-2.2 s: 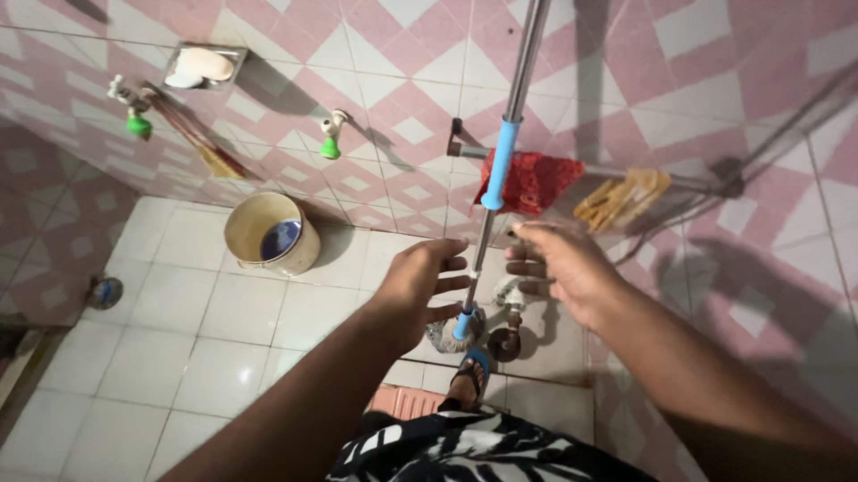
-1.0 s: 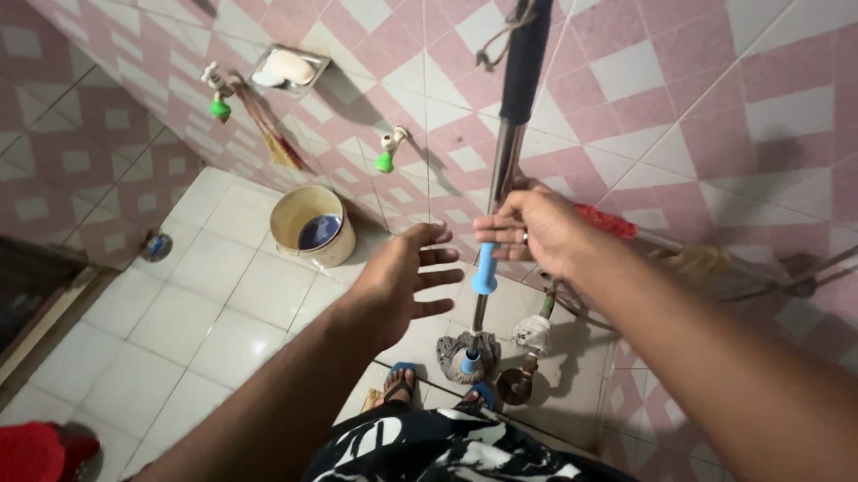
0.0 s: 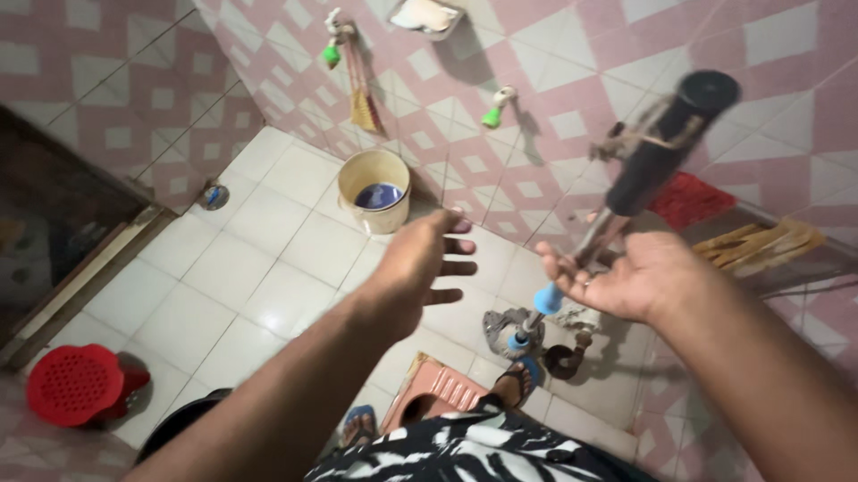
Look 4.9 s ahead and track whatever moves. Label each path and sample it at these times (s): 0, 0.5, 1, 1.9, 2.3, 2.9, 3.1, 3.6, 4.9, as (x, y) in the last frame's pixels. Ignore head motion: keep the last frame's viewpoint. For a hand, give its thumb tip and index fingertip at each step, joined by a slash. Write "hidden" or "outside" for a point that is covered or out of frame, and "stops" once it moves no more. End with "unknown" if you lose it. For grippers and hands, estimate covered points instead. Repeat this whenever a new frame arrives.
mop with metal handle and blue collar: (551, 295) (464, 390) outside outside outside (391, 443) (371, 436) (353, 414) (298, 264)
left hand: (455, 215)/(471, 232) (398, 344)/(419, 363) (486, 442)/(493, 459) outside outside (433, 419)/(431, 433) (417, 409)/(416, 423) (409, 395)/(407, 399) (392, 247)/(386, 247)
right hand: (608, 211)/(583, 231) (501, 342)/(477, 343) outside outside outside outside outside outside outside/(418, 380)

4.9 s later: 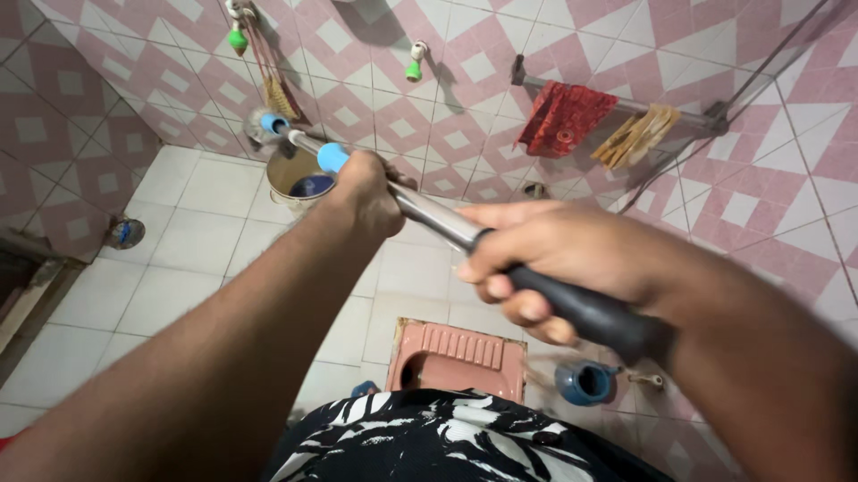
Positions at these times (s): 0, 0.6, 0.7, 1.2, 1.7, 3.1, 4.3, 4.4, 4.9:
mop with metal handle and blue collar: (335, 159) (338, 205) (334, 207) (322, 195) (354, 127) (404, 118) (373, 115) (364, 112) (364, 110)
left hand: (387, 169)/(382, 168) (381, 209)/(383, 217) (375, 207)/(387, 224) (357, 203)/(367, 220) (370, 157)/(379, 165) (439, 178)/(452, 179) (402, 136)/(412, 154) (398, 132)/(404, 143) (396, 137)/(407, 151)
right hand: (476, 268)/(464, 218) (397, 279)/(397, 267) (387, 273)/(387, 259) (361, 229)/(364, 235) (384, 142)/(388, 152) (452, 141)/(445, 144) (428, 136)/(439, 132) (408, 104)/(424, 124) (424, 134)/(439, 137)

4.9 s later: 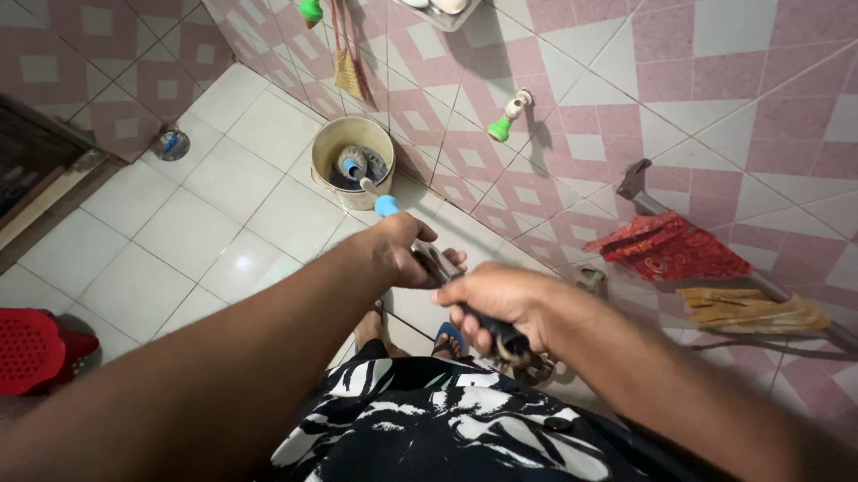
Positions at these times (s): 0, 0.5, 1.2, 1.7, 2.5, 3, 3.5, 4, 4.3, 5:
mop with metal handle and blue collar: (389, 209) (398, 230) (423, 241) (415, 254) (438, 265) (423, 263) (419, 276) (416, 277) (415, 267) (430, 284)
left hand: (425, 237)/(434, 253) (445, 246)/(452, 266) (473, 248)/(481, 285) (439, 251)/(434, 271) (488, 276)/(496, 310) (446, 264)/(452, 280) (449, 286)/(452, 303) (445, 271)/(435, 291) (435, 259)/(432, 281) (385, 314)/(405, 330)
right hand: (437, 301)/(456, 312) (441, 325)/(472, 332) (491, 352)/(504, 357) (459, 348)/(465, 385) (531, 375)/(532, 359) (477, 363)/(491, 392) (463, 390)/(466, 392) (455, 396)/(480, 417) (448, 355)/(454, 374) (459, 329)/(464, 353)

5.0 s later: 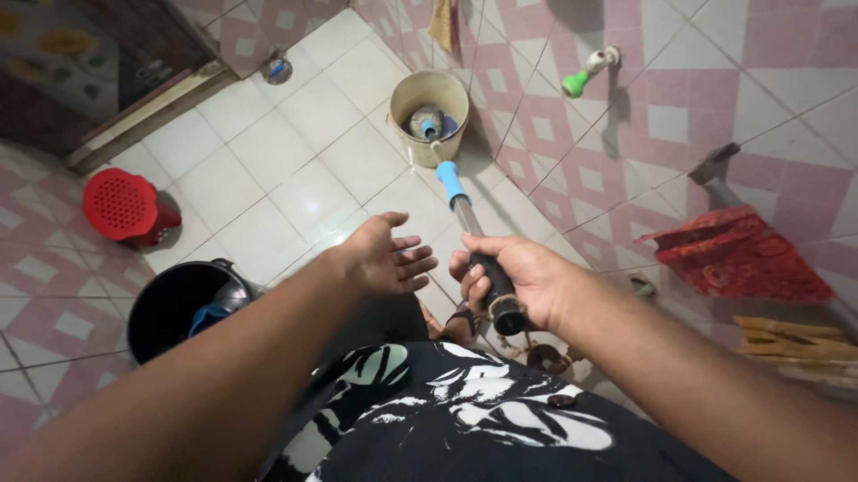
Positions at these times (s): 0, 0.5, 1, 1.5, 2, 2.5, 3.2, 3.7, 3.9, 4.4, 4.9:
mop with metal handle and blue collar: (450, 181) (425, 187) (375, 166) (338, 159) (300, 205) (196, 298) outside outside outside outside outside
left hand: (406, 216)/(421, 239) (383, 176)/(394, 198) (396, 188)/(397, 211) (357, 177)/(365, 200) (366, 212)/(360, 233) (347, 272)/(321, 282) outside outside outside outside outside
right hand: (467, 235)/(465, 256) (427, 260)/(427, 279) (363, 239)/(356, 260) (306, 220)/(314, 246) (240, 327)/(258, 330) outside outside outside outside outside outside

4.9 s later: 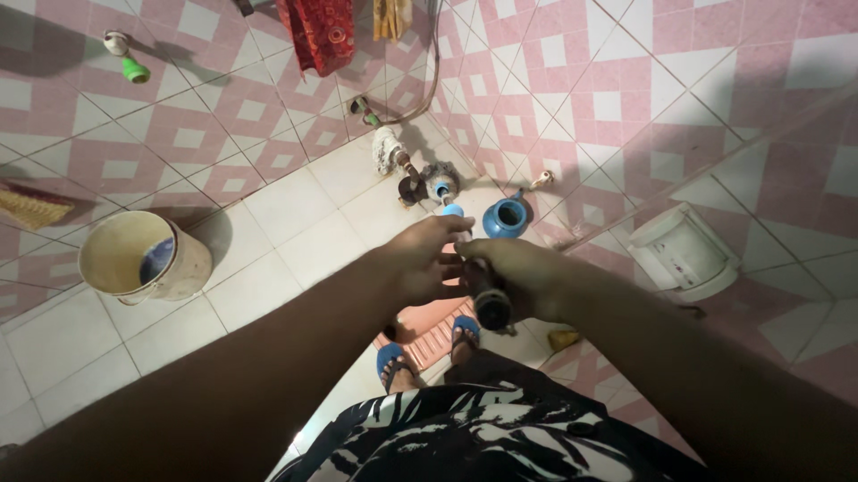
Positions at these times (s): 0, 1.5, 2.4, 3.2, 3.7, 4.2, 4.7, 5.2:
mop with metal handle and blue collar: (453, 214) (506, 211) (493, 157) (515, 156) (504, 150) (517, 141) (511, 140) (506, 121)
left hand: (472, 221)/(470, 238) (540, 287)/(505, 289) (515, 193)/(522, 200) (551, 240)/(544, 241) (535, 214)/(535, 213) (563, 218)/(568, 215) (557, 208)/(554, 205) (547, 178)/(545, 173)
right hand: (457, 245)/(441, 268) (465, 246)/(480, 267) (467, 184)/(481, 195) (513, 239)/(493, 238) (515, 215)/(496, 214) (539, 218)/(518, 215) (534, 199)/(513, 205) (524, 174)/(499, 176)

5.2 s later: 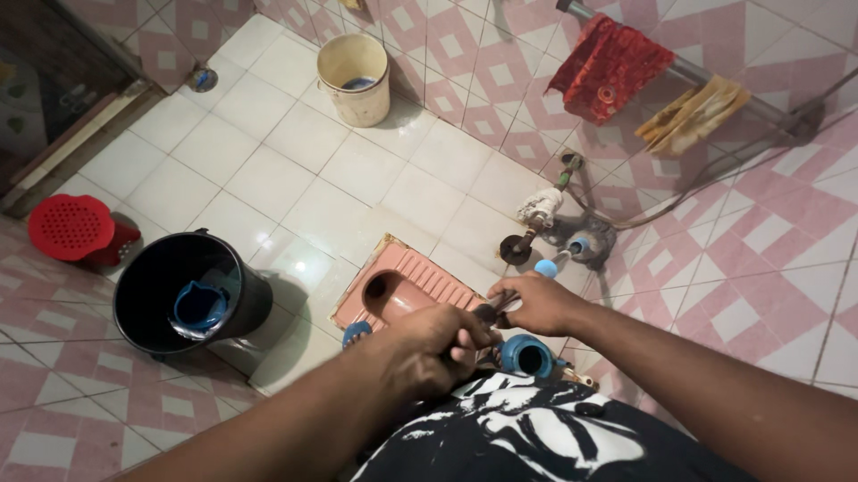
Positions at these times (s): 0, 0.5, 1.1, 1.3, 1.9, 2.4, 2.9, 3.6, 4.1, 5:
mop with metal handle and blue collar: (542, 272) (520, 274) (574, 261) (569, 260) (547, 260) (579, 250) (527, 290) (540, 275) (453, 269) (486, 269)
left hand: (483, 340)/(489, 336) (452, 340)/(459, 333) (541, 321)/(542, 316) (522, 324)/(522, 316) (531, 326)/(516, 313) (568, 304)/(555, 289) (416, 347)/(434, 325) (443, 326)/(463, 309) (272, 296)/(343, 267) (313, 322)/(386, 270)
right hand: (502, 323)/(491, 298) (471, 339)/(462, 310) (540, 319)/(529, 283) (534, 320)/(519, 290) (522, 317)/(503, 284) (549, 297)/(548, 267) (449, 332)/(482, 313) (487, 319)/(490, 277) (397, 314)/(395, 259) (440, 306)/(421, 276)

